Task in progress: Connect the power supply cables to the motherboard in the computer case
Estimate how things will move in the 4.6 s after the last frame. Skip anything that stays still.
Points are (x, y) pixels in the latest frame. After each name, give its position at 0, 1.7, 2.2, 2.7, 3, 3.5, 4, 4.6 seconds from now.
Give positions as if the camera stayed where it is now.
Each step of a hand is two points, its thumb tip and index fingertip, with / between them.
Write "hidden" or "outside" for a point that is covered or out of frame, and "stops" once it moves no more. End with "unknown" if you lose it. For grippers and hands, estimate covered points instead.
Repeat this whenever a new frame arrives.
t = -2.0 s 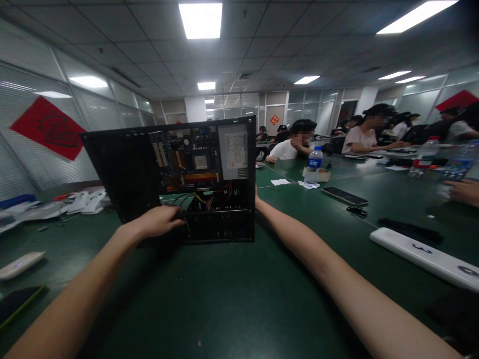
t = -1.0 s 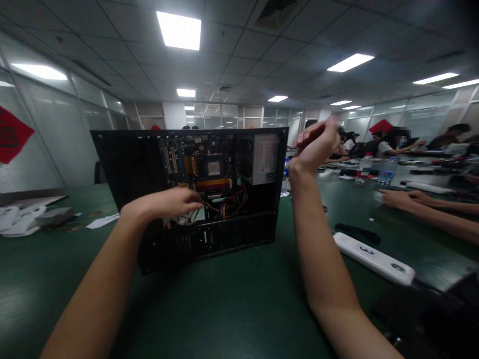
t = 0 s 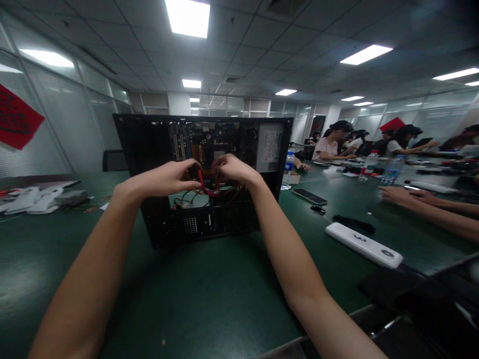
multicolored power cable bundle with black connector: (213, 185) hidden hidden hidden (243, 174) (235, 176) stops
left hand: (203, 187)/(202, 176) (273, 186)/(273, 220) (259, 168)/(261, 211) (276, 229)/(272, 238) (231, 189)/(222, 182) (215, 164)/(218, 158) (214, 163)/(214, 152) (218, 168)/(218, 156)
right hand: (214, 170)/(208, 171) (174, 181)/(182, 181) unknown

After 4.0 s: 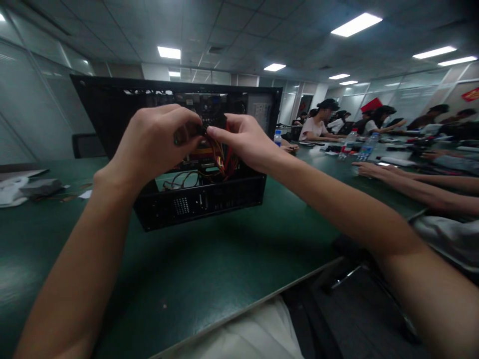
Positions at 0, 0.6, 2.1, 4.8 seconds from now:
multicolored power cable bundle with black connector: (221, 152) (221, 152) (211, 162) (206, 176)
left hand: (200, 137)/(199, 126) (205, 143)/(204, 131) (200, 148)/(203, 146) (202, 170)/(203, 171)
right hand: (205, 126)/(206, 133) (204, 133)/(197, 119) (210, 147)/(200, 144) (213, 171)/(210, 170)

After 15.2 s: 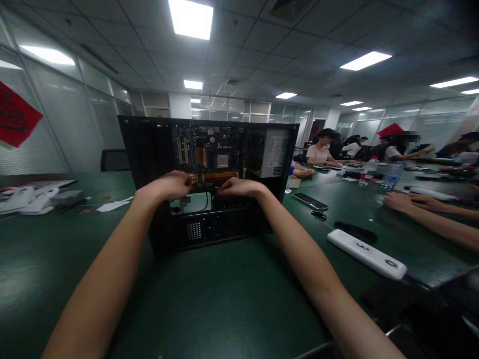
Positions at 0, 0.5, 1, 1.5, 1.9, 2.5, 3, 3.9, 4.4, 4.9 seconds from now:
multicolored power cable bundle with black connector: (210, 189) (215, 186) (218, 173) (220, 183) (221, 185) (218, 181) (222, 184) (228, 182) (247, 168) (277, 147)
left hand: (190, 190)/(189, 191) (183, 192)/(190, 182) (203, 191)/(206, 168) (223, 182)/(224, 174) (213, 179)/(199, 188) (211, 180)/(206, 185) (215, 189)/(216, 189) (219, 174)/(202, 181) (202, 196)/(218, 188) (208, 204)/(211, 201)
right hand: (218, 195)/(217, 198) (221, 160)/(221, 163) (232, 148)/(231, 144) (220, 169)/(218, 167) (218, 205)/(215, 201) (209, 167)/(215, 178) (216, 171)/(226, 178) (212, 163)/(216, 172) (242, 135)/(240, 147) (274, 118)/(273, 133)

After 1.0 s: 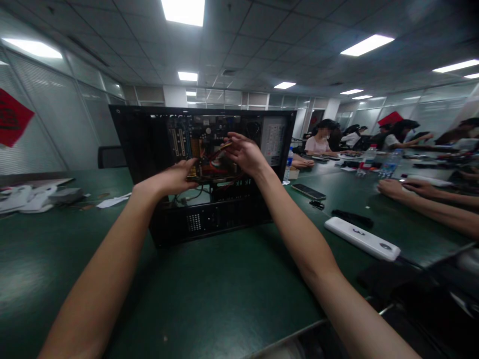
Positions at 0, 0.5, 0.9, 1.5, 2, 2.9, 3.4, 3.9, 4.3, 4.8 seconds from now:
multicolored power cable bundle with black connector: (216, 166) (217, 175) (218, 177) (215, 173) (218, 175) (224, 173) (242, 158) (272, 135) (273, 137) (240, 169)
left hand: (201, 184)/(203, 162) (220, 174)/(221, 166) (209, 171)/(196, 181) (208, 172)/(203, 177) (211, 180)/(213, 180) (216, 165)/(198, 173) (201, 190)/(216, 182) (207, 198)/(209, 195) (211, 202)/(208, 212) (212, 197)/(205, 206)
right hand: (228, 140)/(227, 136) (217, 161)/(215, 160) (215, 197)/(212, 193) (205, 159)/(212, 171) (211, 162)/(222, 169) (207, 154)/(212, 163) (235, 123)/(235, 137) (268, 104)/(268, 120) (270, 103)/(268, 121) (219, 136)/(227, 149)

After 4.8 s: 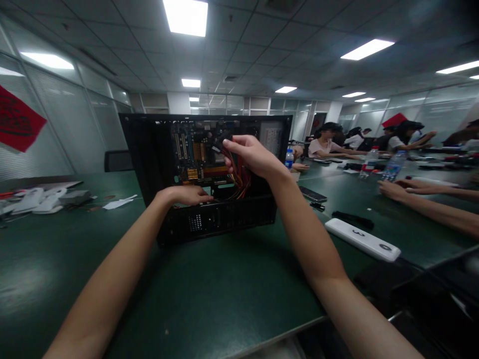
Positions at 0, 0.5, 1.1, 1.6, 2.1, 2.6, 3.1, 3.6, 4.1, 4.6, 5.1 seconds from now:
multicolored power cable bundle with black connector: (238, 170) (230, 173) (224, 184) (221, 184) (219, 187) (220, 188) (220, 189) (221, 189) (220, 188) (219, 188) (218, 191)
left hand: (213, 198)/(206, 206) (211, 192)/(213, 195) (215, 187)/(213, 185) (211, 180)/(213, 175) (213, 178)/(217, 175) (215, 185)/(216, 185) stops
right hand: (218, 139)/(226, 151) (217, 149)/(221, 158) (216, 171)/(219, 177) (221, 167)/(218, 175) (225, 177)/(221, 175) (225, 187)/(225, 187) (226, 188)/(225, 186) (226, 188)/(225, 186) (226, 186)/(224, 185) (224, 184)/(223, 185) (223, 186)/(219, 182)

